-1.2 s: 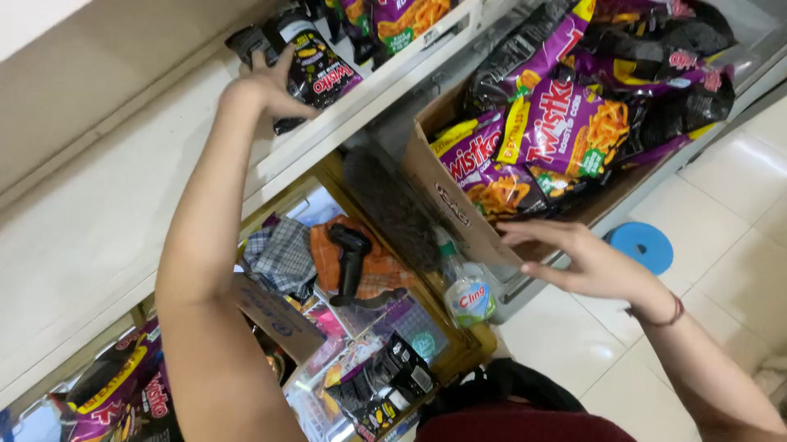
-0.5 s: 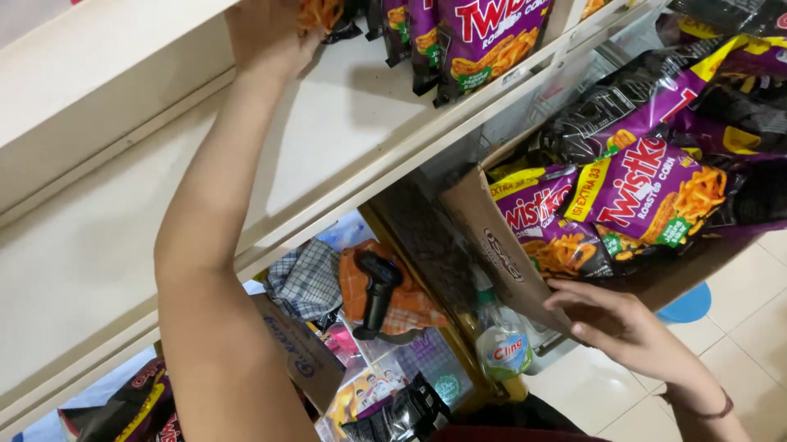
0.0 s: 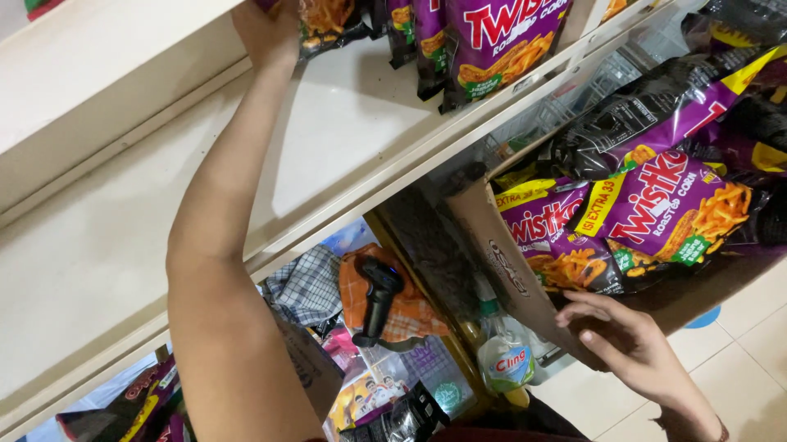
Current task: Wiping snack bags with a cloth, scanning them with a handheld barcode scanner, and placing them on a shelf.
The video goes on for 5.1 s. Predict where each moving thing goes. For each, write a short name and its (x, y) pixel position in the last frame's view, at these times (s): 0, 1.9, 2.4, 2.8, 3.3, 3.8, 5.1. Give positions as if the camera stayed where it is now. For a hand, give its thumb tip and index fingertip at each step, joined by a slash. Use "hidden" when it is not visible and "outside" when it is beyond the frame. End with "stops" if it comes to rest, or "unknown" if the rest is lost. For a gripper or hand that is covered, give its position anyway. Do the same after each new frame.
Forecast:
purple Twistko snack bag: hidden hidden hidden hidden (503, 333) (486, 336) (532, 320)
gray-green cloth: (374, 354) (374, 354) (374, 354) (374, 354) (373, 318) (452, 438) (455, 298)
left hand: outside outside (370, 352)/(362, 327) (400, 323)/(368, 307) (368, 299)/(372, 310) (384, 336)/(383, 303) (530, 357)/(503, 298)

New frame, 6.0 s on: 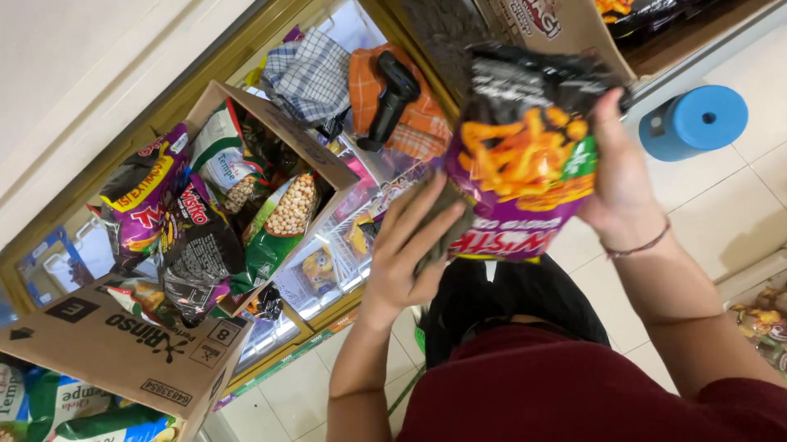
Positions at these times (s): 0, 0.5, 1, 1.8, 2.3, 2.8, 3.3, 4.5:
purple Twistko snack bag: (526, 157) (505, 207) (568, 194) (576, 190) (655, 192) (597, 213) (552, 231) (646, 242)
gray-green cloth: (437, 221) (455, 152) (517, 247) (716, 218) (532, 227) (587, 265) outside (583, 224)
left hand: (436, 239)/(450, 197) (465, 180)/(442, 128) (495, 278)/(516, 270) (576, 253)/(628, 242) (480, 215)/(498, 182) (506, 269)/(540, 274) (541, 259)/(553, 166) (502, 230)/(538, 213)
right hand: (614, 90)/(537, 88) (521, 204)/(483, 161) (687, 170)/(629, 123) (664, 213)/(637, 149) outside (674, 265)/(646, 192) (544, 258)/(575, 209) (643, 260)/(679, 230)

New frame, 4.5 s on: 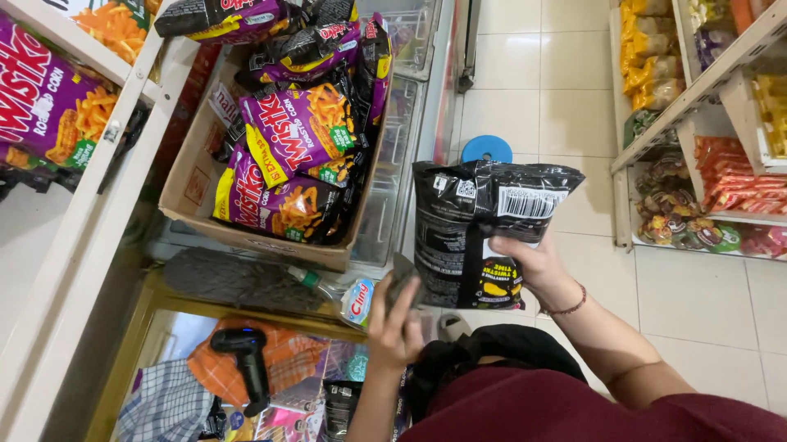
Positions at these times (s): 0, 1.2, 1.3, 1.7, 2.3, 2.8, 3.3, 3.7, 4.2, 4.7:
purple Twistko snack bag: (482, 233) (456, 261) (461, 243) (438, 262) (439, 278) (436, 250) (430, 253) (433, 261) (476, 234) (444, 250)
gray-green cloth: (403, 280) (414, 256) (425, 278) (377, 303) (388, 251) (431, 287) (421, 257) (446, 320) (373, 320) (299, 305)
left hand: (405, 309)/(409, 279) (427, 292)/(438, 264) (429, 311)/(443, 286) (401, 325)/(367, 298) (411, 285)/(403, 248) (454, 306)/(465, 282) (453, 291)/(458, 255) (468, 350)/(475, 336) (387, 339)/(387, 326) (336, 324)/(316, 305)
right hand: (492, 245)/(489, 211) (485, 225)/(454, 227) (498, 209)/(460, 216) (478, 252)/(448, 231) (452, 266)/(426, 265) (479, 224)/(442, 232) (456, 238)/(420, 219) (478, 215)/(437, 197) (515, 187)/(481, 195) (456, 213)/(439, 218)

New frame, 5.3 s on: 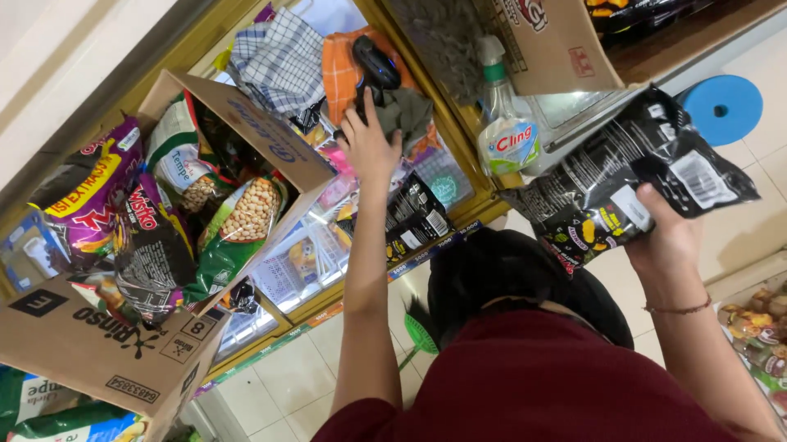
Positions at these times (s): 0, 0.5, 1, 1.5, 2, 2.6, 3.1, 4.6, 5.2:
purple Twistko snack bag: (621, 182) (595, 215) (511, 185) (476, 194) (534, 187) (509, 205) (565, 243) (474, 217) (486, 220)
gray-green cloth: (403, 113) (418, 120) (293, 216) (190, 222) (203, 194) stops
black handheld barcode scanner: (373, 74) (390, 85) (106, 214) (141, 185) (186, 146) stops
orange checked cloth: (347, 71) (347, 71) (347, 71) (347, 71) (361, 92) (463, 143) (492, 213) (417, 294) (427, 264)
left hand: (398, 133)/(361, 90) (402, 132)/(368, 100) (275, 227)/(193, 222) (224, 236)/(152, 189) (424, 137)/(388, 86) (509, 219)/(498, 153) (488, 279)/(525, 235) (425, 332)/(458, 298) (443, 290)/(451, 246)
right hand: (641, 189)/(649, 162) (594, 226)/(609, 204) (512, 206)/(509, 177) (479, 213)/(475, 164) (530, 211)/(537, 189) (506, 230)/(503, 209) (499, 282)/(527, 206) (532, 264)/(529, 200) (498, 280)/(488, 227)

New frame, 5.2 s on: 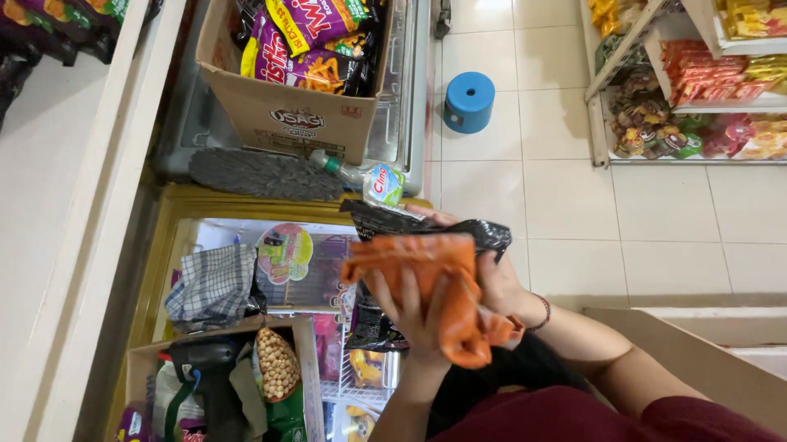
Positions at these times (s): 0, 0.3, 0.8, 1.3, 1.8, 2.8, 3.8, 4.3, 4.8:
purple Twistko snack bag: (437, 236) (426, 305) (465, 256) (507, 179) (473, 240) (391, 200) (335, 136) (339, 133) (340, 126)
black handheld barcode scanner: (211, 374) (211, 374) (211, 374) (211, 374) (211, 374) (267, 313) (271, 345) (441, 258) (422, 264)
orange checked cloth: (433, 289) (382, 342) (416, 315) (298, 258) (331, 248) stops
left hand: (468, 301)/(437, 269) (463, 312)/(436, 290) (433, 297)/(393, 275) (378, 238)/(338, 212) (468, 269)/(410, 232) (280, 292)/(263, 291) (297, 368)/(299, 362) (460, 308)/(450, 273) (441, 311)/(431, 292)
right hand: (482, 255)/(444, 239) (461, 311)/(408, 303) (540, 216)/(479, 187) (594, 142)/(528, 127) (496, 185)/(463, 206) (417, 214)/(387, 197) (348, 133)/(333, 125) (350, 128)/(332, 118) (349, 119)/(333, 109)

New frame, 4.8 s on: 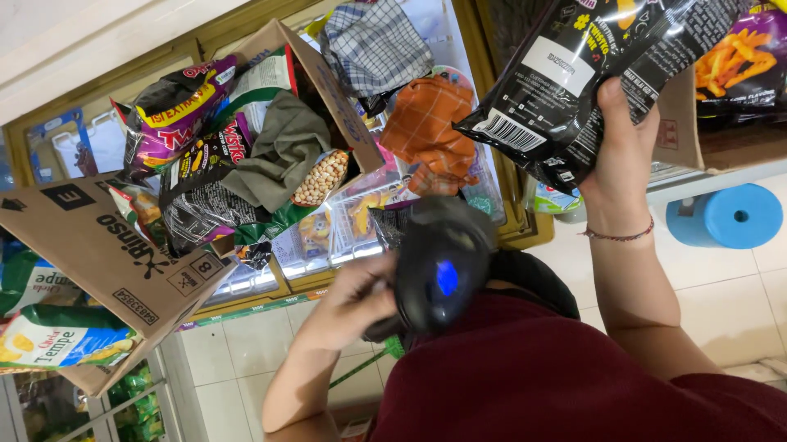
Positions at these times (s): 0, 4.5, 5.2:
purple Twistko snack bag: hidden outside (682, 167)
black handheld barcode scanner: (437, 270) (265, 123) (265, 123)
right hand: (613, 84)/(621, 51) outside outside

